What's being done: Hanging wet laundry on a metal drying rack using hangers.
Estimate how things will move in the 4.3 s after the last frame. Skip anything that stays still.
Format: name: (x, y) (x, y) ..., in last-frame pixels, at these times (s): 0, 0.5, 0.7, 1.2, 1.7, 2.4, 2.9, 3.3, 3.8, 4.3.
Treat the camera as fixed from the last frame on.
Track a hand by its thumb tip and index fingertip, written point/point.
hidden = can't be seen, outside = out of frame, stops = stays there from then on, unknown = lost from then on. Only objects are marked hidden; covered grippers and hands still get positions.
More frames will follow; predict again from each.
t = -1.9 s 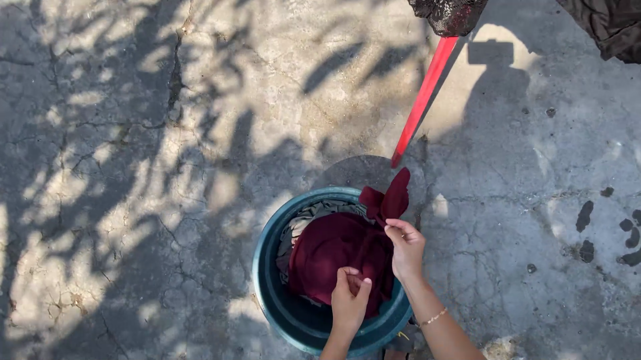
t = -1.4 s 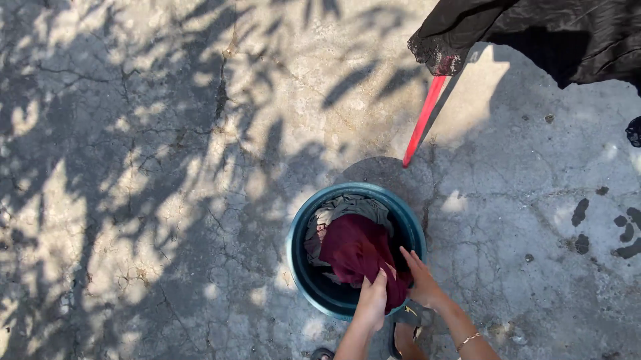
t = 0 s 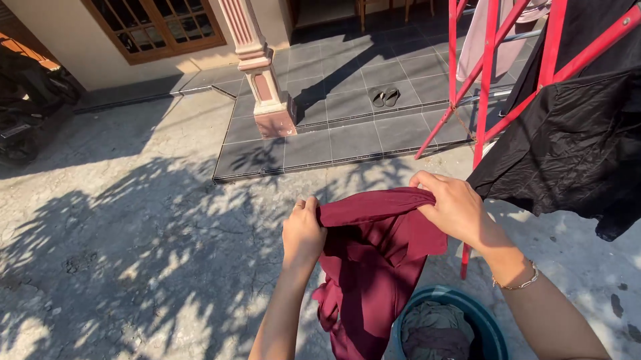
maroon long-sleeved shirt: (373, 265) (341, 210) (341, 171) (342, 111) (353, 61) (399, 4) outside outside outside outside
left hand: (313, 219)/(314, 206) (283, 175)/(281, 159) (301, 141)/(300, 134) (325, 84)/(328, 89) (343, 33)/(349, 33) outside outside outside outside outside
right hand: (422, 204)/(417, 185) (378, 156)/(370, 147) (376, 128)/(374, 121) (387, 85)/(386, 80) (386, 49)/(389, 46) (427, 2)/(428, 1) outside outside outside outside

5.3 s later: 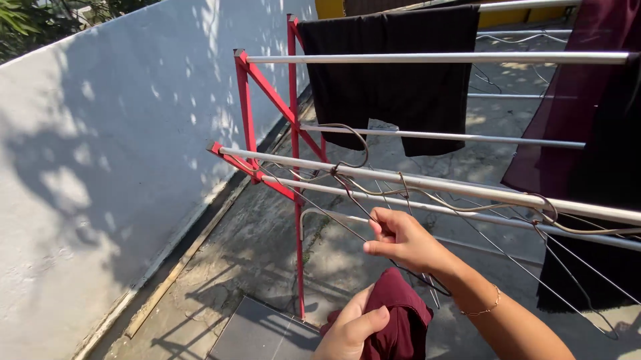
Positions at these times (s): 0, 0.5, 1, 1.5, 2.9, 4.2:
maroon long-sleeved shirt: (396, 320) outside hidden hidden hidden hidden
dark wire hanger: (361, 215) outside hidden hidden hidden hidden
left hand: (380, 304)/(391, 280) outside unknown
right hand: (363, 251)/(385, 238) outside unknown

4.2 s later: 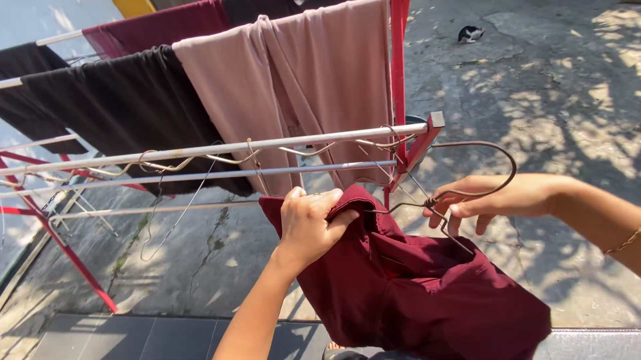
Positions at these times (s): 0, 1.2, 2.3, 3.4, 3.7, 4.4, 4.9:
maroon long-sleeved shirt: (411, 285) (328, 248) (447, 299) (427, 255) (375, 235) (356, 224) (356, 224)
dark wire hanger: (431, 225) (318, 207) (430, 230) (412, 177) (365, 176) hidden hidden
silver wire hanger with beaded tip: hidden (271, 171) (271, 171) (330, 252) (298, 265) outside outside
left hand: (357, 213)/(342, 195) (268, 218)/(251, 219) (353, 221)/(346, 221) (311, 201)/(309, 207) (271, 213)/(273, 221) (22, 285)/(16, 288) outside
right hand: (452, 211)/(427, 212) (383, 193)/(377, 180) (446, 242)/(444, 233) (414, 177)/(422, 176) (368, 178)/(373, 178) (82, 314)/(75, 323) outside

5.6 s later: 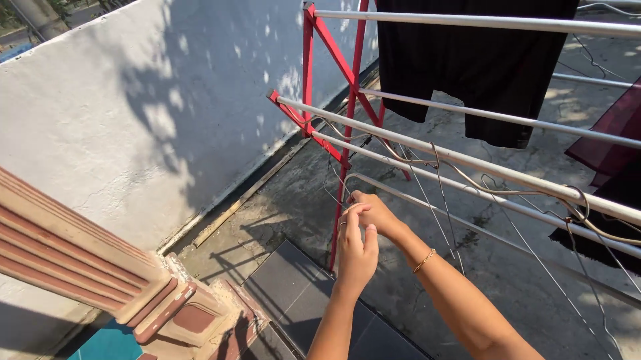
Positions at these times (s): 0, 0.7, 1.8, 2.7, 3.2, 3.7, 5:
silver wire hanger with beaded tip: (335, 165) (350, 153) hidden hidden hidden hidden hidden
left hand: (372, 229)/(367, 209) (409, 227)/(400, 219) unknown
right hand: (346, 212)/(351, 203) (380, 230)/(383, 212) unknown

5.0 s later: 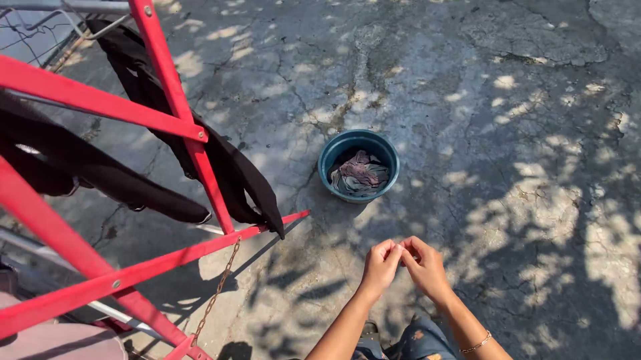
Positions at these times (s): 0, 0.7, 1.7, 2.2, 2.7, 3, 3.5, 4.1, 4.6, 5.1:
dusty mauve garment: (361, 169) (361, 169) (361, 169) (352, 121) (339, 45) (344, 7) (365, 13) (323, 189) outside outside
left hand: (400, 245)/(400, 259) (359, 157)/(362, 163) (347, 169)/(346, 177) (352, 101)/(348, 106) outside outside (379, 31)/(356, 19) (317, 209)/(300, 203) outside outside
right hand: (398, 246)/(398, 249) (365, 153)/(365, 155) (358, 172)/(357, 175) (362, 108)/(350, 93) (375, 14)/(370, 6) outside outside (301, 139)/(282, 129) outside outside

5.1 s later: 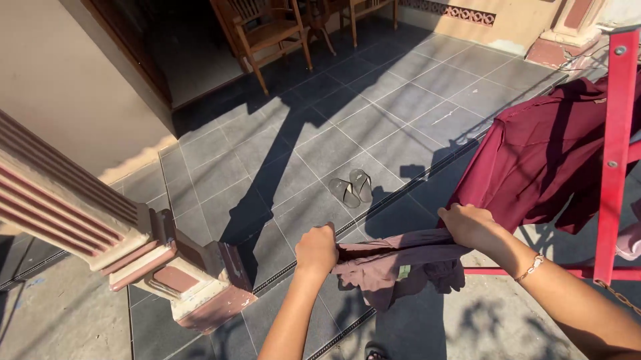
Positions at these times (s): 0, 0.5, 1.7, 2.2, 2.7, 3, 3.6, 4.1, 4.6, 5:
dusty mauve garment: (399, 265) (368, 158) (536, 24) (589, 26) outside outside outside outside outside outside
left hand: (326, 239)/(326, 228) (372, 152)/(366, 106) (511, 1)/outside outside outside outside outside outside outside outside
right hand: (456, 227)/(442, 212) (376, 122)/(369, 88) (586, 11)/outside (634, 1)/outside outside outside outside outside outside outside

